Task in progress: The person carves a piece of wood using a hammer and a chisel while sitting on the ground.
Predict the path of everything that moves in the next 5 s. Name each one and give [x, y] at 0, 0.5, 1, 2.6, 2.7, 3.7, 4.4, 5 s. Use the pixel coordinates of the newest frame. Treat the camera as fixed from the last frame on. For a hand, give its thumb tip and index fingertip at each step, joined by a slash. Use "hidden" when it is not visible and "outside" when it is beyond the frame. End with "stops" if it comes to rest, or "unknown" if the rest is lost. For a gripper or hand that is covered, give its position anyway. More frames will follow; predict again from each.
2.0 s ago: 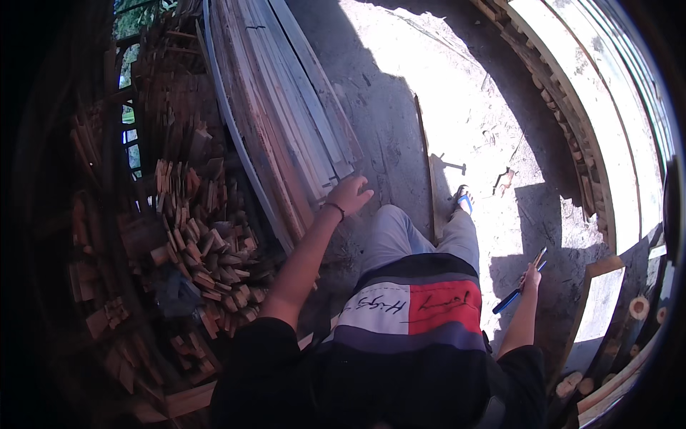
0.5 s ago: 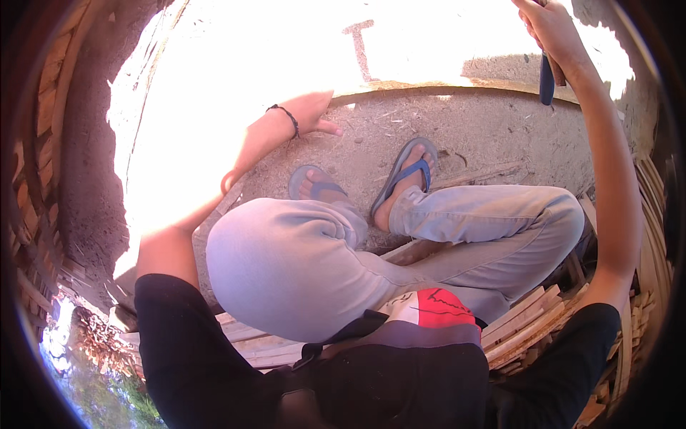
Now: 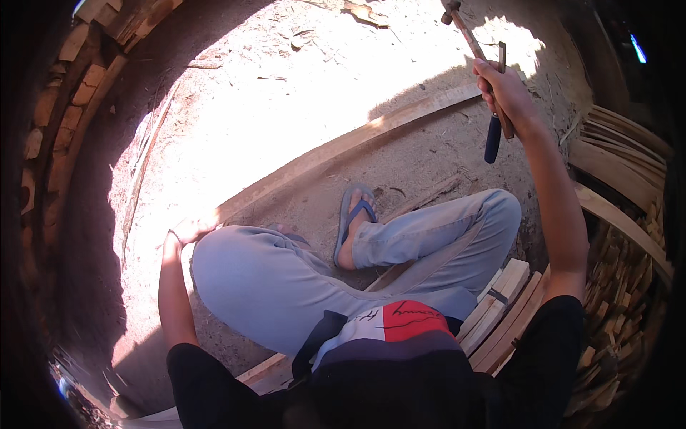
small hammer with wooden handle: [479, 56] [480, 98] [439, 160] [446, 160] [440, 160] [424, 142] [400, 156] [401, 158]
blue-handled chisel: [497, 107] [469, 133] [423, 194] [434, 201] [428, 201] [364, 171] [338, 138] [380, 133]
long pale wooden plank: [313, 161] [270, 168] [282, 182] [280, 195] [275, 204] [373, 176] stops
left hand: [209, 232]/[208, 237] [227, 185]/[204, 169] [279, 203]/[265, 193] [314, 179]/[298, 162] [317, 182]/[304, 166] [362, 168]/[370, 156] [346, 119]/[343, 124] [403, 110]/[389, 120]
right hand: [473, 59]/[473, 74] [482, 89]/[473, 97] [443, 146]/[435, 154] [439, 152]/[428, 158] [441, 153]/[429, 157] [428, 133]/[423, 133] [412, 175]/[415, 170] [413, 175]/[414, 170]

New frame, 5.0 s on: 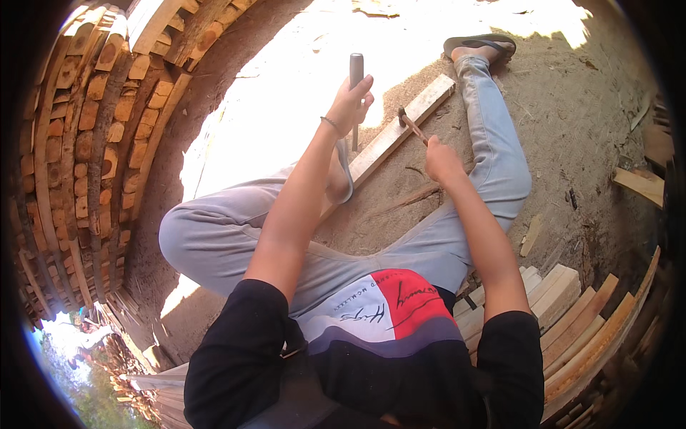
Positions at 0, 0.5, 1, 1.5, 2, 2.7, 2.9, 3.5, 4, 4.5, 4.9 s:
small hammer with wooden handle: [420, 134] [433, 135] [447, 109] [444, 85] [454, 87] [460, 79] [478, 55] [453, 90] [458, 85] [481, 75] [462, 90]
blue-handled chisel: [356, 99] [372, 103] [396, 103] [395, 108] [398, 107] [399, 106] [399, 108] [402, 107] stops
left hand: [369, 73]/[370, 87] [366, 74]/[382, 99] [411, 91]/[404, 118] [407, 111]/[400, 117] [410, 112]/[404, 118] [410, 111]/[404, 114] [410, 112]/[404, 116] [413, 114]/[406, 116] [415, 117]/[407, 119] stops
right hand: [434, 151]/[437, 148] [440, 152]/[447, 157] [447, 120]/[444, 123] [454, 87]/[454, 89] [460, 99]/[458, 97] [461, 88]/[462, 84] [469, 82]/[469, 77] [458, 93]/[457, 90] [458, 91]/[455, 90] [474, 84]/[468, 88] [464, 95]/[461, 99]

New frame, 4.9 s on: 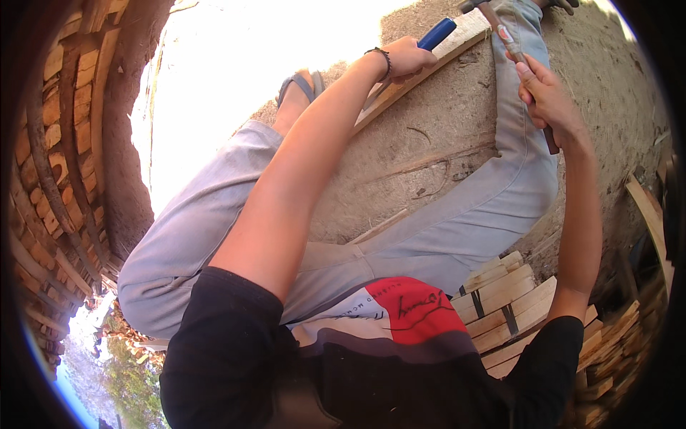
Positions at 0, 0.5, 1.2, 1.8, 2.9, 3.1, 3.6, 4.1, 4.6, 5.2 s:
small hammer with wooden handle: [514, 54] [507, 54] [479, 80] [475, 75] [304, 68] [295, 64] [274, 23] [299, 59] [473, 61] [472, 84]
blue-handled chisel: [414, 51] [414, 51] [267, 86] [303, 87] [322, 85] [323, 83] [321, 84] [322, 78] [303, 116] [319, 104]
left hand: [430, 66]/[419, 66] [431, 64]/[420, 67] [220, 75]/[249, 64] [301, 59]/[301, 64] [344, 60]/[338, 74] [345, 60]/[338, 71] [340, 58]/[337, 71] [338, 57]/[335, 68] [291, 94]/[311, 101] [341, 79]/[345, 92]
right hand: [518, 64]/[507, 61] [506, 58]/[500, 52] [476, 91]/[466, 85] [466, 97]/[462, 85] [387, 91]/[312, 49] [386, 97]/[316, 54] [365, 62]/[308, 19] [364, 77]/[313, 25] [483, 102]/[481, 69] [473, 119]/[476, 95]

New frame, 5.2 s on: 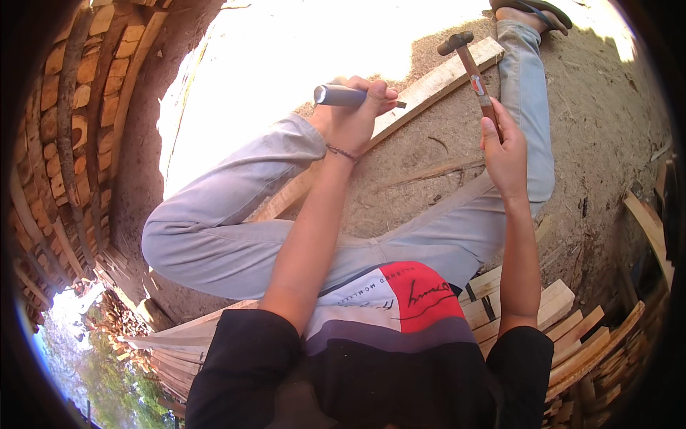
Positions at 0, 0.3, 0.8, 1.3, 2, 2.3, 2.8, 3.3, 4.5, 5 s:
small hammer with wooden handle: [481, 92] [441, 109] [473, 101] [483, 98] [512, 75] [510, 87] [526, 79] [510, 86] [476, 103] [477, 109]
blue-handled chisel: [359, 99] [309, 80] [402, 63] [433, 72] [440, 74] [441, 77] [438, 74] [440, 72] [329, 116] [336, 115]
left hand: [380, 79]/[380, 92] [321, 55]/[321, 63] [428, 51]/[417, 59] [457, 82]/[445, 82] [457, 84]/[445, 85] [457, 86]/[445, 87] [454, 86]/[443, 86] [455, 85]/[445, 86] [316, 98]/[315, 106] [326, 98]/[322, 106]
right hand: [483, 120]/[484, 103] [454, 131]/[454, 125] [476, 124]/[476, 113] [483, 117]/[484, 106] [520, 95]/[516, 68] [516, 103]/[514, 79] [526, 95]/[528, 74] [513, 101]/[510, 77] [472, 118]/[479, 96] [474, 125]/[482, 103]

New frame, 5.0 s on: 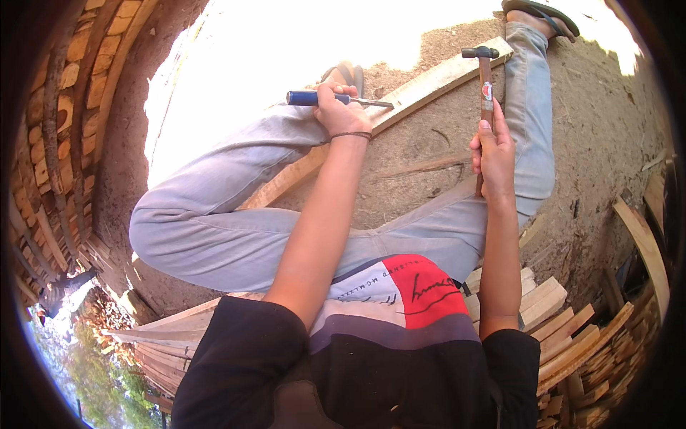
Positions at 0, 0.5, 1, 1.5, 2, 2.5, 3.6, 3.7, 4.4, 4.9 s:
small hammer with wooden handle: [487, 105] [429, 45] [308, 107] [297, 99] [263, 93] [306, 91] [457, 60] [453, 62] [450, 113] [471, 95]
blue-handled chisel: [340, 100] [336, 101] [328, 101] [320, 102] [314, 103] [333, 98] [378, 92] [368, 89] [349, 53] [384, 49]
left hand: [331, 81]/[326, 89] [333, 83]/[326, 91] [337, 83]/[344, 78] [337, 81]/[342, 79] [337, 80]/[341, 81] [341, 75]/[343, 79] [389, 84]/[370, 97] [380, 77]/[361, 92] [365, 31]/[353, 35] [379, 7]/[387, 34]
right hand: [483, 121]/[490, 100] [445, 75]/[427, 35] [360, 109]/[310, 94] [345, 103]/[302, 82] [342, 103]/[293, 84] [347, 88]/[316, 68] [466, 76]/[462, 53] [462, 77]/[459, 59] [465, 129]/[458, 110] [478, 113]/[476, 100]

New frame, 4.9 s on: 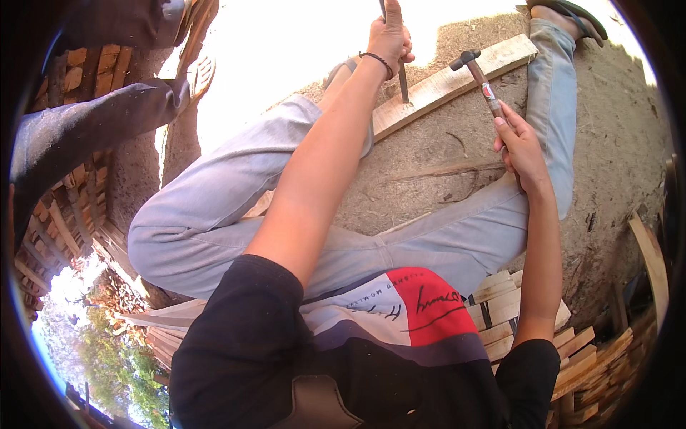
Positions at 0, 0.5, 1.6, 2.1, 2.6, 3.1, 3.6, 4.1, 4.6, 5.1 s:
small hammer with wooden handle: [491, 99] [464, 59] outside outside outside outside outside [399, 0] hidden hidden
blue-handled chisel: [396, 45] [369, 55] [383, 53] [381, 54] [389, 55] [395, 56] [396, 56] [395, 56] [388, 55] [384, 53]
left hand: outside/[399, 28] [341, 14]/[363, 34] [387, 34]/[378, 38] [386, 34]/[380, 38] [386, 40]/[382, 38] [389, 40]/[385, 33] [392, 38]/[389, 36] [395, 35]/[388, 39] [392, 40]/[386, 40] [393, 35]/[382, 39]
right hand: [497, 120]/[496, 104] [479, 73]/[470, 52] outside outside outside outside outside outside outside outside

